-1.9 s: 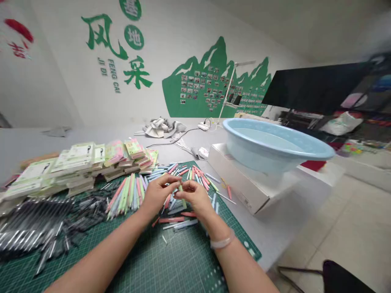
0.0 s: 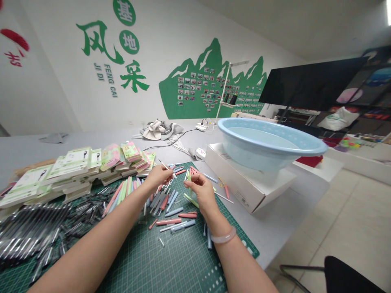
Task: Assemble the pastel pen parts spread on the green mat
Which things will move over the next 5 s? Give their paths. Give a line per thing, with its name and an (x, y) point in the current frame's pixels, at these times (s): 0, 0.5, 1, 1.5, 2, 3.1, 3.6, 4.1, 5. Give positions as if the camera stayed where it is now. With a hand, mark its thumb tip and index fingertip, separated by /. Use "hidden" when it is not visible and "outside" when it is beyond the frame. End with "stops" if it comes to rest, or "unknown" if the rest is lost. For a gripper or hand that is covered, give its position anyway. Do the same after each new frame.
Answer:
green pen barrel: (189, 178) (184, 177) (188, 178) (188, 176) (183, 182) (182, 188) stops
white pen refill: (165, 166) (176, 163) (182, 171) hidden hidden (181, 173) stops
left hand: (174, 173)/(173, 177) (182, 172)/(181, 174) (178, 173)/(178, 175) (177, 182)/(176, 182) (178, 163)/(179, 160) (181, 160)/(182, 159) (184, 168)/(184, 164) (183, 167)/(182, 162) (182, 170)/(179, 160)
right hand: (186, 182)/(190, 181) (181, 186)/(185, 185) (185, 182)/(187, 181) (185, 181)/(188, 181) (181, 185)/(182, 182) (179, 187)/(181, 184) (180, 187)/(182, 184) (182, 183)/(178, 180) (182, 184)/(179, 180)

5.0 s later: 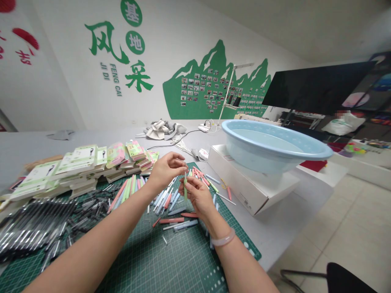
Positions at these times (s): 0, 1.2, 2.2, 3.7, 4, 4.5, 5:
green pen barrel: (186, 189) (203, 181) (204, 177) (177, 184) (175, 190) (175, 199) (175, 199)
white pen refill: (185, 175) (205, 171) (206, 163) hidden hidden hidden hidden
left hand: (188, 170)/(185, 160) (167, 193)/(170, 194) (194, 173)/(192, 173) (175, 180)/(177, 179) (172, 183)/(174, 180) (173, 186)/(176, 178) (175, 185)/(174, 177)
right hand: (186, 184)/(183, 180) (207, 171)/(202, 173) (207, 171)/(202, 173) (179, 186)/(177, 188) (171, 196)/(178, 193) (172, 192)/(171, 196) (172, 192)/(172, 195)

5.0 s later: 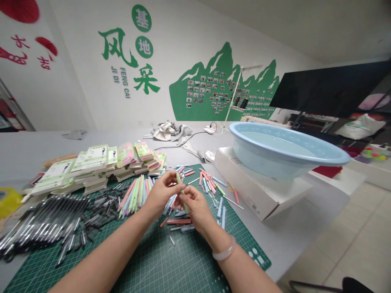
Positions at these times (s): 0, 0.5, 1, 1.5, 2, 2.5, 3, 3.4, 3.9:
green pen barrel: (184, 200) (184, 201) (184, 201) (183, 200) (182, 201) (179, 189) (177, 190) (130, 177) hidden
green pen top section: (178, 178) (177, 180) (178, 180) (177, 179) (175, 184) (170, 181) (171, 183) hidden hidden
left hand: (184, 186)/(183, 178) (183, 185)/(184, 181) (182, 184)/(185, 179) (179, 181)/(183, 178) (172, 175)/(175, 177) (167, 175)/(170, 176) (170, 176)/(173, 176) (139, 180)/(132, 184) (139, 179)/(133, 184)
right hand: (181, 193)/(181, 196) (180, 195)/(181, 193) (182, 194)/(180, 195) (181, 194)/(182, 193) (184, 191)/(177, 190) (186, 196)/(180, 188) (183, 196)/(177, 187) (196, 183)/(194, 181) (206, 180)/(206, 177)

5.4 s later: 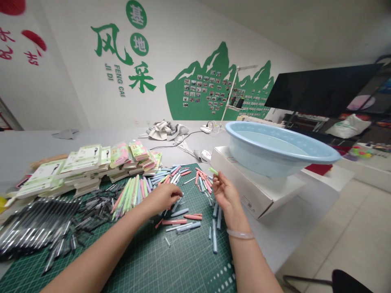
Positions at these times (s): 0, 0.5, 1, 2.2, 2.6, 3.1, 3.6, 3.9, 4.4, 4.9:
green pen barrel: (214, 171) (228, 169) (226, 169) (210, 174) (212, 173) (210, 173) (208, 173) (198, 176) (198, 177) (202, 174)
left hand: (179, 197)/(183, 197) (210, 187)/(214, 188) (205, 199)/(211, 188) (164, 181)/(164, 181) (176, 187)/(180, 187) (184, 183)/(185, 183) (192, 181)/(192, 181) (186, 187)/(186, 189) (188, 192)/(187, 192) (183, 205)/(184, 206)
right hand: (218, 172)/(219, 175) (233, 171)/(234, 174) (230, 171)/(231, 174) (215, 174)/(217, 177) (217, 173)/(218, 176) (216, 174)/(218, 176) (212, 175)/(213, 176) (202, 181)/(200, 180) (197, 182)/(198, 184) (201, 180)/(201, 181)

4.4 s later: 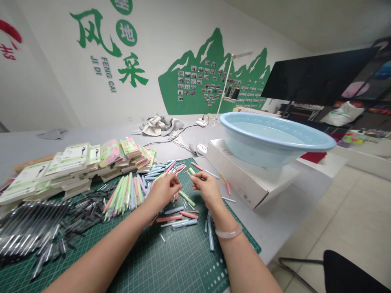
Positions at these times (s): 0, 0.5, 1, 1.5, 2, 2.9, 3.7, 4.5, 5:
green pen barrel: (192, 172) (196, 169) (186, 172) (185, 174) (184, 174) (177, 180) (176, 183) (191, 171) (188, 173)
left hand: (182, 188)/(181, 188) (178, 201)/(180, 201) (173, 172)/(172, 171) (177, 175)/(176, 173) (180, 178)/(179, 177) (169, 177)/(169, 172) (168, 183)/(182, 173) (179, 184)/(178, 183) (173, 181)/(169, 184)
right hand: (191, 177)/(192, 179) (195, 175)/(195, 176) (186, 181)/(186, 182) (184, 181)/(185, 182) (183, 182)/(185, 184) (179, 189)/(179, 178) (176, 191)/(175, 181) (191, 179)/(192, 171) (188, 182)/(189, 174)

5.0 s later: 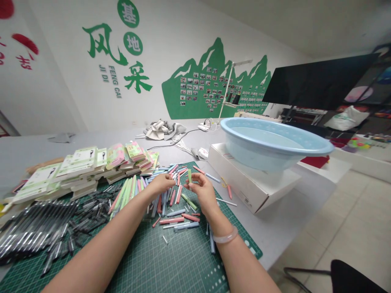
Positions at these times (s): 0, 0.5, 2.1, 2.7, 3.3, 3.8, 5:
green pen barrel: (189, 176) (182, 181) (190, 175) (179, 184) (177, 186) (187, 177) (189, 177)
white pen refill: hidden hidden hidden (163, 171) (175, 173) (188, 167) (189, 166)
left hand: (175, 183)/(172, 186) (172, 180)/(171, 180) (180, 192)/(181, 188) (164, 170)/(163, 167) (176, 177)/(178, 177) (166, 183)/(170, 185) (173, 178)/(173, 178)
right hand: (190, 185)/(191, 177) (181, 189)/(183, 182) (189, 183)/(191, 177) (179, 192)/(180, 185) (177, 192)/(178, 185) (186, 183)/(186, 175) (187, 183)/(188, 178)

